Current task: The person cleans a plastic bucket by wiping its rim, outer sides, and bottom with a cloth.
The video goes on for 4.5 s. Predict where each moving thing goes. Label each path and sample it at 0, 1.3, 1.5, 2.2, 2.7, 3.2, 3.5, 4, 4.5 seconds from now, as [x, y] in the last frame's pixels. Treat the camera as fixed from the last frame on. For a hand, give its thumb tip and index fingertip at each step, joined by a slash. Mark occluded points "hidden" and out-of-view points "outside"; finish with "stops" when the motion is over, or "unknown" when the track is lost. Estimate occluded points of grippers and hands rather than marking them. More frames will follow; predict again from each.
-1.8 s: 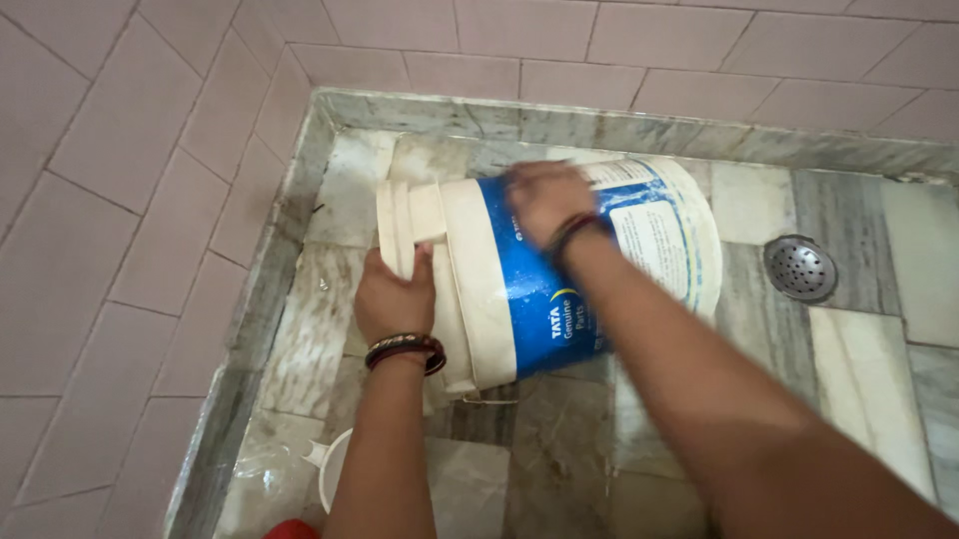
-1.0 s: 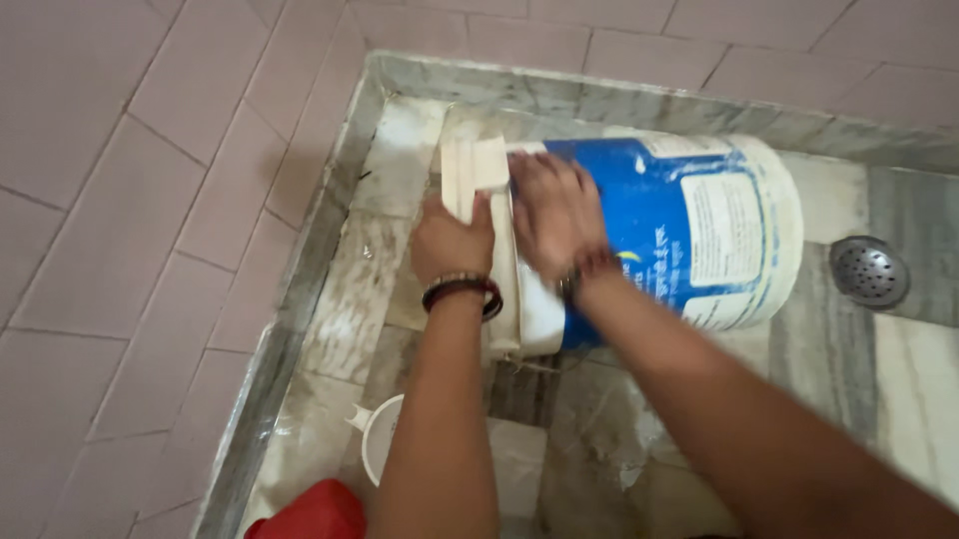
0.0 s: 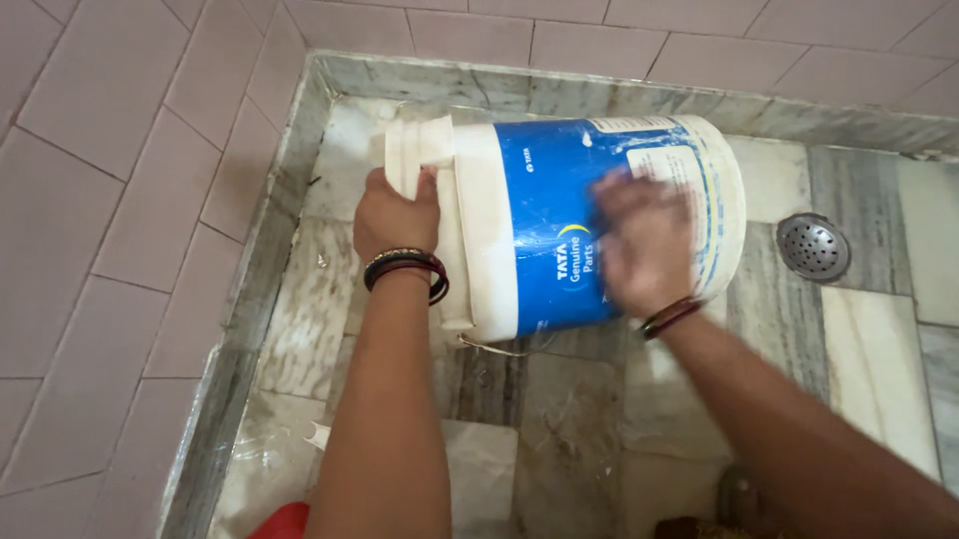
white plastic bucket with blue label: [560, 225] [567, 185] [572, 184] [593, 191] [571, 198] [542, 204] [555, 201] [525, 206] [531, 209]
small dark scrubbing cloth: [602, 202] [620, 123] [618, 119] [630, 109] [612, 124] [600, 115] [609, 115] [625, 115] [641, 115]
left hand: [432, 169]/[391, 178] [448, 130]/[396, 124] [458, 150]/[407, 141] [513, 186]/[469, 181] [462, 196]/[432, 194] [414, 197]/[386, 191] [441, 187]/[407, 181] [419, 174]/[378, 176] [407, 169]/[371, 167]
right hand: [603, 245]/[595, 184] [627, 156]/[629, 120] [624, 147]/[625, 115] [648, 124]/[654, 105] [600, 128]/[609, 102] [609, 118]/[605, 104] [527, 162]/[516, 130] [600, 132]/[593, 110] [641, 120]/[647, 94]

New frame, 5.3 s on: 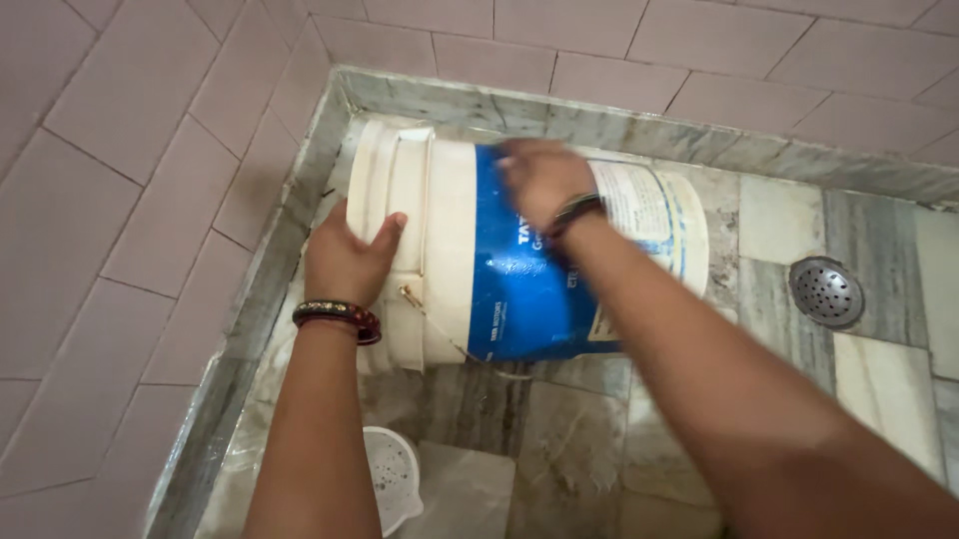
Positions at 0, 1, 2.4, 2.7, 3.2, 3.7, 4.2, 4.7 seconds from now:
white plastic bucket with blue label: [521, 252] [540, 238] [546, 275] [551, 294] stops
small dark scrubbing cloth: [502, 159] [455, 219] [441, 198] [491, 248] [452, 226] [544, 201] [481, 213] [639, 215]
left hand: [404, 218]/[374, 207] [417, 188]/[387, 184] [412, 226]/[388, 236] [413, 229]/[379, 238] [417, 223]/[375, 228] [412, 228]/[371, 233] [443, 215]/[376, 227] [424, 259]/[370, 211]
right hand: [508, 160]/[504, 142] [462, 258]/[464, 196] [445, 212]/[444, 193] [513, 291]/[498, 248] [452, 263]/[447, 213] [544, 217]/[547, 190] [454, 255]/[462, 212] [637, 237]/[628, 209]

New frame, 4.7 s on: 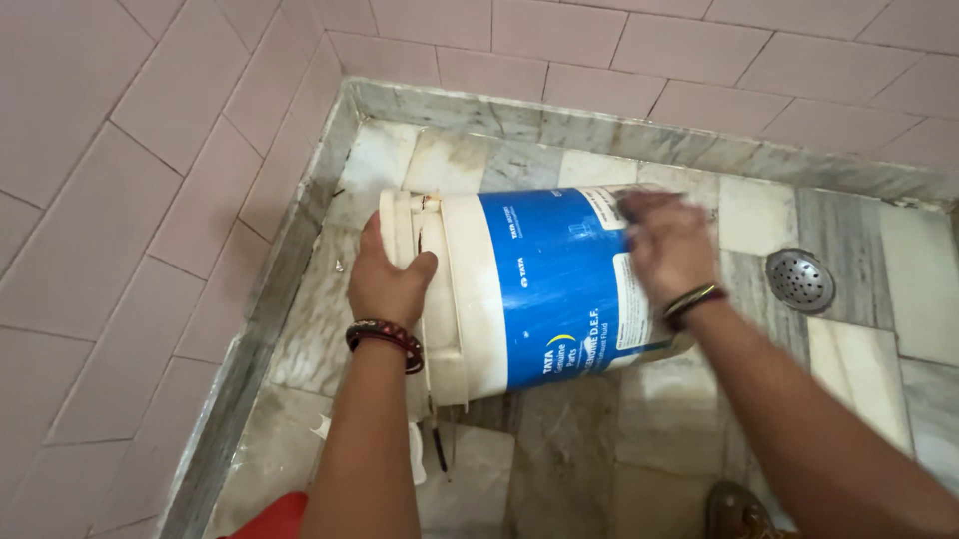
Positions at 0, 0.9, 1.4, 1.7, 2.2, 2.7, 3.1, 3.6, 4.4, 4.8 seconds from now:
white plastic bucket with blue label: [542, 287] [538, 285] [546, 278] [539, 283] [542, 286] [548, 282] [545, 281] [543, 274] [550, 284] [517, 273]
small dark scrubbing cloth: [626, 210] [526, 198] [645, 228] [455, 241] [526, 199] [474, 280] [448, 206] [563, 205] [643, 207] [633, 264]
left hand: [428, 254]/[375, 211] [427, 237]/[372, 209] [426, 218]/[371, 198] [416, 222]/[370, 213] [417, 223]/[370, 209] [420, 222]/[373, 207] [422, 226]/[376, 207] [419, 209]/[380, 202] [419, 203]/[381, 198] [424, 174]/[394, 160]
right hand: [625, 230]/[617, 205] [531, 210]/[525, 189] [646, 247]/[647, 217] [462, 272]/[452, 225] [536, 213]/[525, 193] [491, 321]/[470, 270] [451, 218]/[446, 197] [568, 231]/[565, 192] [636, 230]/[642, 193] [613, 277]/[646, 240]

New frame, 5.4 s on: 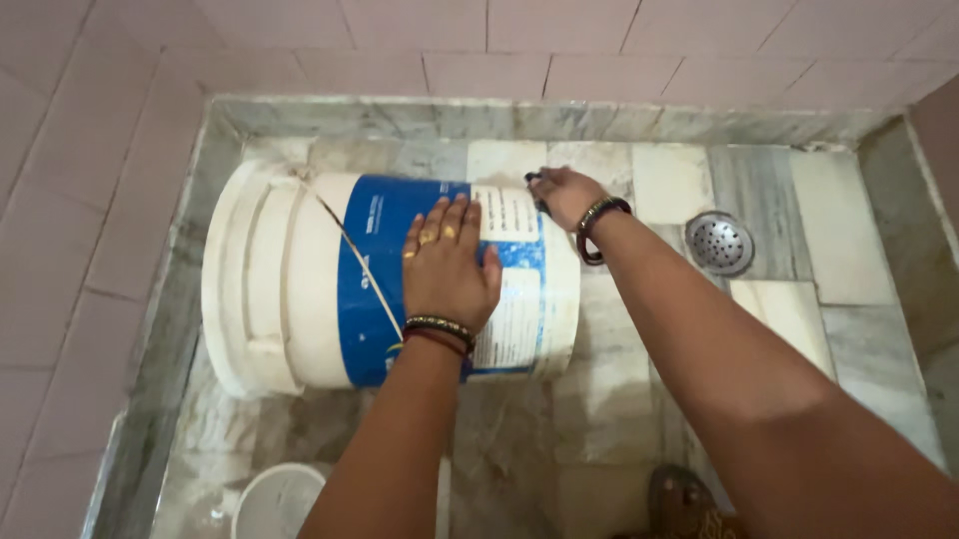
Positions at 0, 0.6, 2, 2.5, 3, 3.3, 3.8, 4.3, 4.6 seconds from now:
white plastic bucket with blue label: [390, 279] [393, 270] [396, 270] [387, 267] [380, 260] [384, 253] [391, 240] [399, 232] [391, 225]
small dark scrubbing cloth: [536, 189] [522, 184] [557, 200] [527, 198] [530, 159] [557, 234] [528, 186] [496, 226] [484, 150]
left hand: [492, 253]/[474, 206] [496, 253]/[476, 204] [497, 245]/[476, 195] [497, 208]/[479, 173] [501, 194]/[483, 166] [491, 191]/[482, 164] [420, 211]/[396, 167] [433, 196]/[405, 152] [429, 198]/[404, 152]
right hand: [539, 175]/[551, 167] [527, 186]/[533, 186] [557, 208]/[560, 197] [530, 206]/[529, 192] [532, 159]/[536, 151] [514, 240]/[524, 204] [521, 195]/[527, 163] [482, 275]/[467, 236] [480, 165]/[487, 144]

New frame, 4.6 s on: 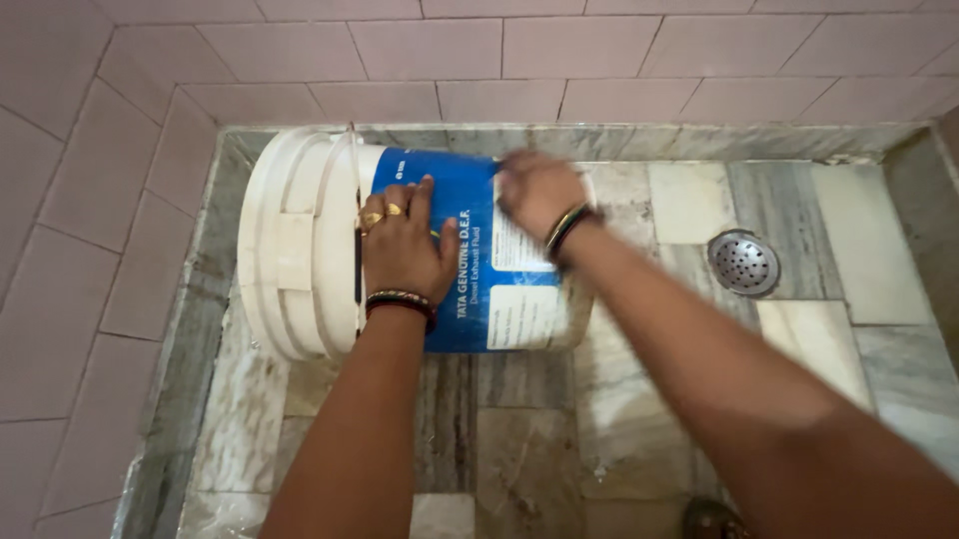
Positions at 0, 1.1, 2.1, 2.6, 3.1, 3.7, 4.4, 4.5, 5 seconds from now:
white plastic bucket with blue label: [414, 249] [406, 237] [371, 303] [368, 272] [368, 270] [370, 291] [375, 276] stops
small dark scrubbing cloth: [503, 172] [572, 188] [548, 237] [529, 197] [512, 239] [526, 306] [508, 233] [500, 199] [558, 283]
left hand: [452, 221]/[426, 177] [458, 202]/[426, 158] [270, 283]/[189, 278] [443, 231]/[411, 187] [456, 241]/[424, 193] [463, 245]/[420, 201] [463, 236]/[424, 190] stops
right hand: [499, 187]/[506, 167] [568, 170]/[585, 164] [545, 225]/[563, 231] [528, 178]/[539, 180] [515, 254]/[506, 204] [524, 309]/[521, 254] [508, 242]/[510, 194] [496, 175]/[501, 164] [514, 327]/[512, 268]

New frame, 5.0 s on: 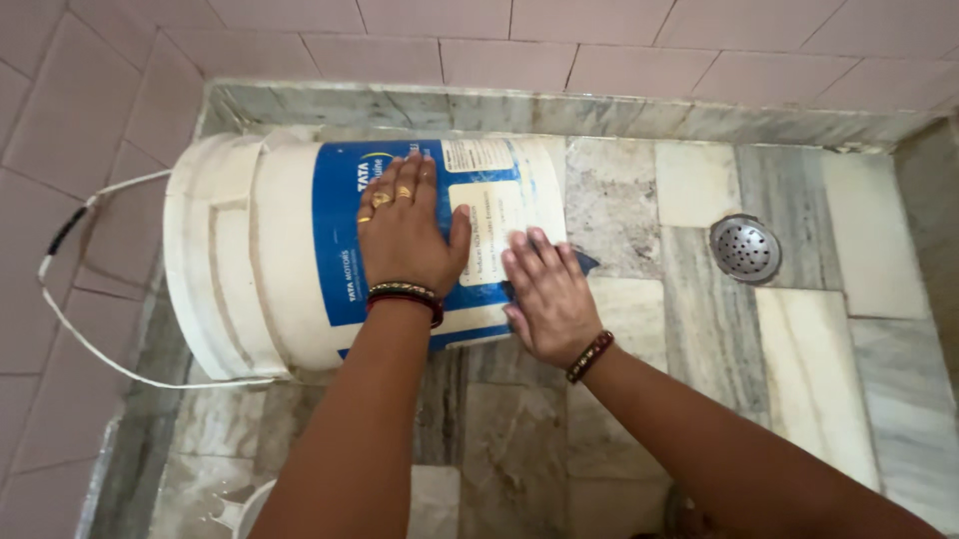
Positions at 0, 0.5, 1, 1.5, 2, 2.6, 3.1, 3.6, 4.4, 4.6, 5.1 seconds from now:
white plastic bucket with blue label: [366, 252] [362, 259] [357, 250] [367, 248] [359, 251] [358, 249] [377, 242] [451, 287] [433, 277] [433, 267] [428, 273]
small dark scrubbing cloth: [557, 264] [496, 157] [497, 165] [553, 276] [503, 150] [502, 140] [524, 120] [565, 164] [580, 210] [573, 195] [562, 232]
left hand: [461, 207]/[423, 159] [459, 200]/[422, 155] [460, 203]/[426, 156] [463, 187]/[427, 144] [458, 185]/[423, 142] [458, 190]/[422, 143] [284, 253]/[167, 224] [328, 233]/[217, 235] [343, 210]/[271, 183] [412, 226]/[393, 182] [411, 225]/[381, 187]
right hand: [509, 307]/[510, 246] [488, 162]/[496, 147] [500, 145]/[502, 127] [502, 315]/[513, 253] [502, 157]/[505, 124] [492, 118]/[499, 93] [514, 113]/[549, 108] [568, 155]/[583, 160] [559, 242]/[562, 200] [566, 221]/[566, 184] [549, 242]/[545, 238]

